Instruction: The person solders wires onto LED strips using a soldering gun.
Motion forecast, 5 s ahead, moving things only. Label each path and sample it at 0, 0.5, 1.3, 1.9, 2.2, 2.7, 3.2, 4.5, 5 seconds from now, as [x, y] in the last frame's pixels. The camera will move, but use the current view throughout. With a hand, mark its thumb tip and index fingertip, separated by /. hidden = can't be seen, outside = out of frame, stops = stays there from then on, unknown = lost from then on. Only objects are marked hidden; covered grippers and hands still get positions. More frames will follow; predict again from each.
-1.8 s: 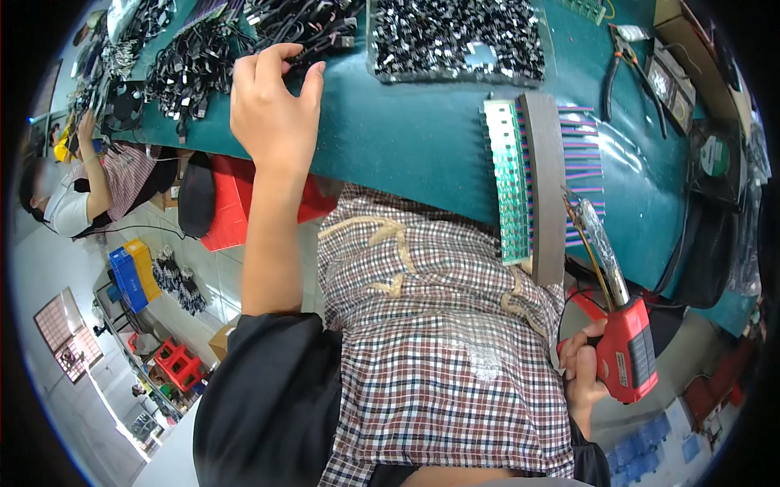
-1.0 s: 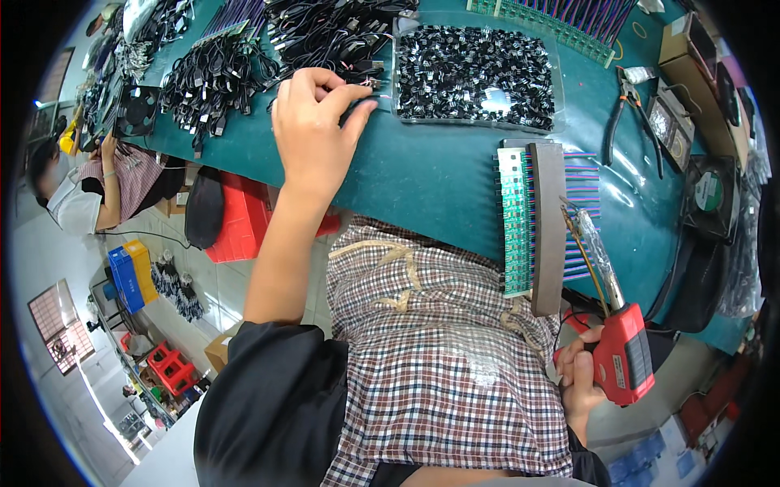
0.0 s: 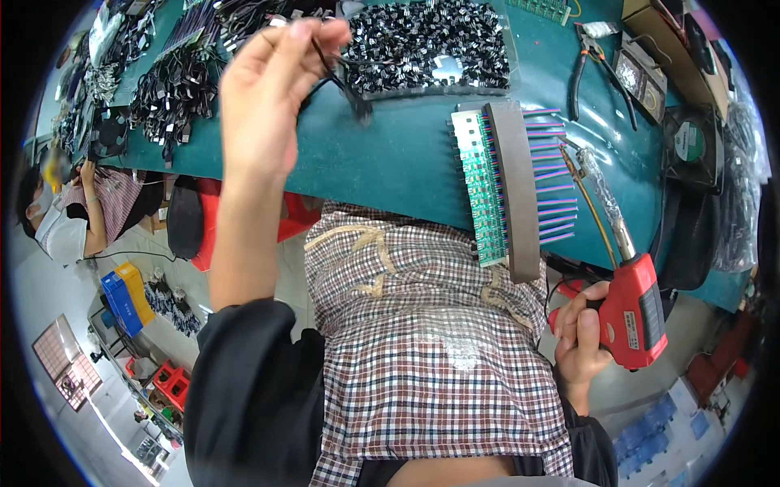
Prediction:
red soldering gun: [630, 282] [656, 265] [603, 203] [619, 225] [622, 219] [638, 237] [605, 259] [586, 243] [585, 253]
bundled black USB cable: [345, 85] [426, 147] [526, 246] [494, 269] [400, 224] [434, 145] [443, 123] hidden [442, 123]
left hand: [277, 22]/[310, 23] [497, 153]/[513, 143] [524, 244]/[516, 258] [519, 271]/[524, 258] [512, 254]/[522, 251] [465, 144]/[462, 137] [460, 122]/[453, 121] unknown
right hand: [584, 310]/[590, 288] [596, 291]/[609, 263] [534, 247]/[549, 224] [542, 262]/[549, 253] [545, 254]/[551, 244] [566, 272]/[591, 244] [543, 300]/[559, 269] [533, 284]/[544, 281] [533, 293]/[546, 297]

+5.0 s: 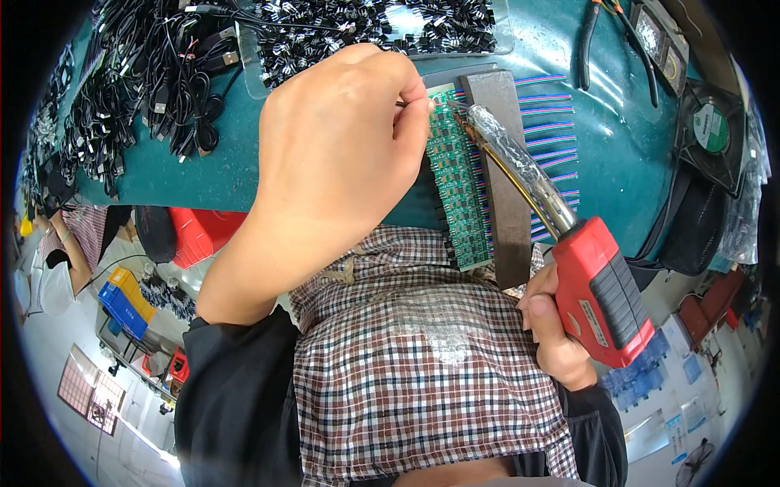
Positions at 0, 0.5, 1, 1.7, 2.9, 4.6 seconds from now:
red soldering gun: [586, 253] [581, 249] [600, 259] [616, 263] [609, 269] [625, 183]
bundled black USB cable: [401, 105] [408, 111] [413, 111] [334, 160] stops
left hand: [416, 99]/[402, 98] [413, 103]/[404, 103] [414, 103]/[405, 104] [379, 78]/[377, 68] [415, 115]/[425, 106] [487, 238]/[515, 235]
right hand: [525, 300]/[539, 299] [525, 297]/[536, 295] [533, 303]/[551, 294] [550, 299]/[560, 293] [546, 304]/[556, 300] [533, 251]/[551, 229]

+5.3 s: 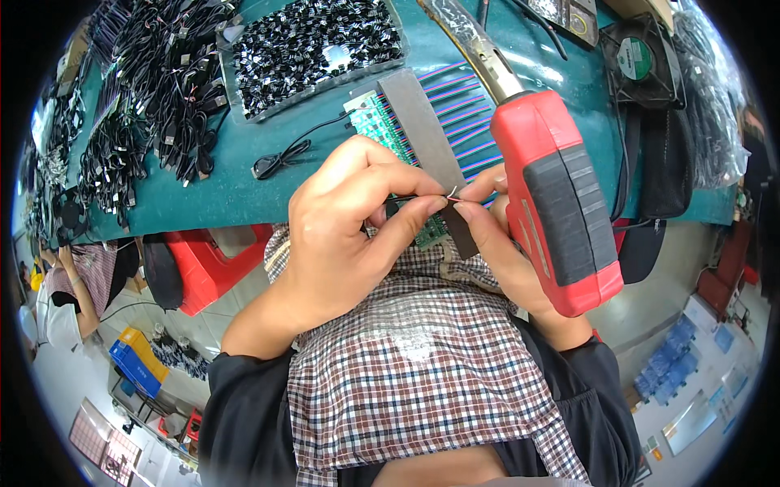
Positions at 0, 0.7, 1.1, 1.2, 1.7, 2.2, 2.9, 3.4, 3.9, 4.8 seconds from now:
red soldering gun: [536, 146] [582, 123] [536, 110] [537, 115] [571, 210] [536, 214] [530, 207] [534, 206] [542, 205] [544, 218]
bundled black USB cable: [408, 198] [439, 178] [300, 158] [301, 158] hidden hidden hidden hidden hidden [349, 120]
left hand: [431, 206]/[429, 190] [418, 191]/[419, 175] [415, 193]/[426, 181] [413, 197]/[426, 187] [344, 121]/[348, 109] [355, 113]/[361, 100] [357, 111]/[358, 101] [356, 109]/[355, 102] [353, 108]/[352, 101] [360, 122]/[353, 115]
right hand: [467, 217]/[497, 169] [491, 189]/[514, 210] [462, 197]/[483, 177] [466, 192]/[488, 169] [498, 273]/[503, 253] [483, 280]/[484, 255] [483, 268]/[490, 265] [482, 275]/[485, 258] [492, 266]/[501, 246] [491, 277]/[504, 259]

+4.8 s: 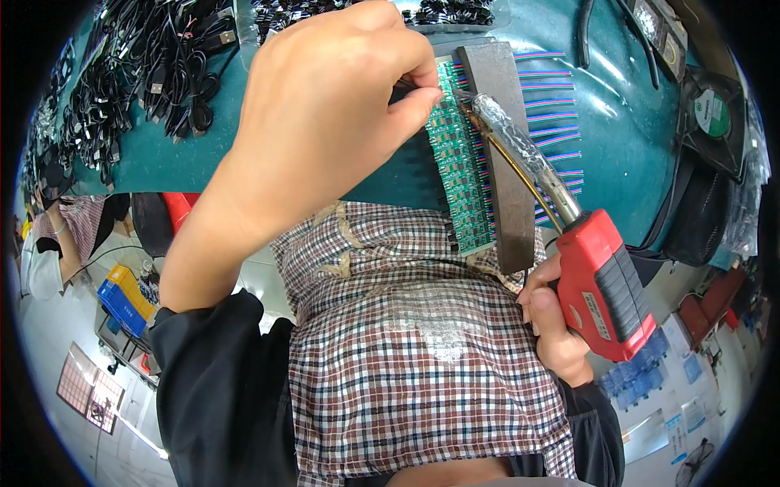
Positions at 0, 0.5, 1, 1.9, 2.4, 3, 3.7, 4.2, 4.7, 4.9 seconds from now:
red soldering gun: [591, 246] [586, 242] [599, 251] [615, 254] [618, 256] [622, 256] [626, 217] [641, 219] [635, 232] [627, 238]
bundled black USB cable: [407, 85] [415, 89] [407, 93] [395, 99] [313, 114] stops
bundled black USB cable: hidden hidden hidden hidden [181, 59] [196, 122] [454, 240] [380, 206] [464, 241] [455, 233]
left hand: [425, 93]/[419, 83] [423, 81]/[416, 76] [418, 81]/[400, 85] [400, 106]/[399, 93] [208, 35]/[183, 48] [163, 36]/[164, 7] [497, 245]/[494, 238] [493, 283]/[514, 281] [493, 231]/[493, 228] [488, 222]/[490, 223]
right hand: [525, 293]/[540, 274] [527, 290]/[541, 287] [530, 292]/[546, 285] [547, 292]/[563, 262] [557, 288]/[568, 263] [554, 291]/[570, 260] [521, 253]/[545, 234] [540, 277]/[556, 245] [537, 269]/[549, 225] [528, 274]/[537, 228]

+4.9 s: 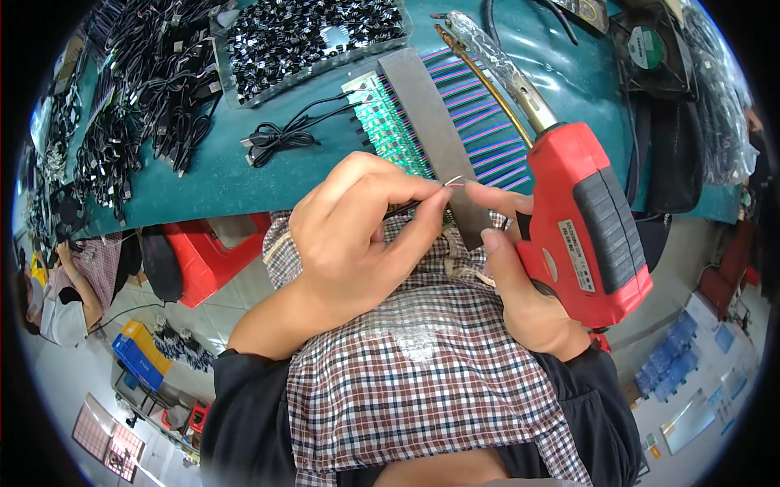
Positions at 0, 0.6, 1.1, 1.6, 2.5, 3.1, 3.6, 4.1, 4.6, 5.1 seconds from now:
red soldering gun: [573, 177] [567, 213] [544, 200] [538, 199] [556, 217] [545, 214] [553, 217] [553, 217] [564, 218] [566, 217]
bundled black USB cable: [402, 209] [346, 137] [351, 131] [356, 131] [357, 127] [359, 131] stops
left hand: [434, 198]/[427, 191] [365, 123]/[358, 125] [364, 118]/[357, 123] [364, 117]/[357, 123] [369, 117]/[357, 123] [371, 116]/[356, 124] stops
right hand: [486, 240]/[477, 190] [502, 271]/[510, 226] [493, 262]/[500, 250] [493, 257]/[504, 257] [499, 278]/[509, 255] [497, 271]/[509, 273] [502, 270]/[512, 272] [499, 272]/[515, 276] [506, 273]/[523, 275] [508, 272]/[524, 273]

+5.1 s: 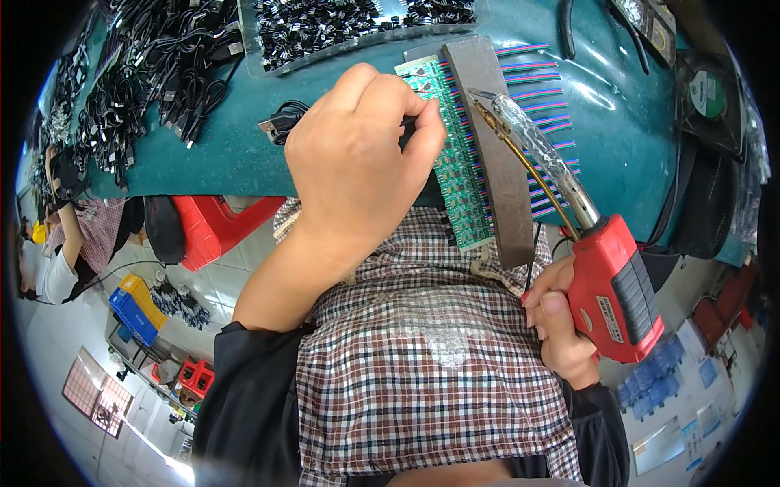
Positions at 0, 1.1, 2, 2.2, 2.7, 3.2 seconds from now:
red soldering gun: [604, 252] [607, 253] [626, 191] [626, 190] [640, 191] [651, 212]
bundled black USB cable: [408, 123] [329, 169] stops
bundled black USB cable: hidden [233, 103] [443, 226] [461, 234] [470, 244] [464, 244]
left hand: [423, 109]/[407, 118] [248, 88]/[236, 94] [493, 242]/[485, 227] [491, 248]/[485, 236] [501, 244]/[499, 234] [502, 241]/[496, 235]
right hand: [538, 298]/[551, 297] [549, 292]/[550, 298] [528, 245]/[542, 221] [527, 248]/[537, 227] [525, 246]/[560, 224] [534, 249]/[579, 235]

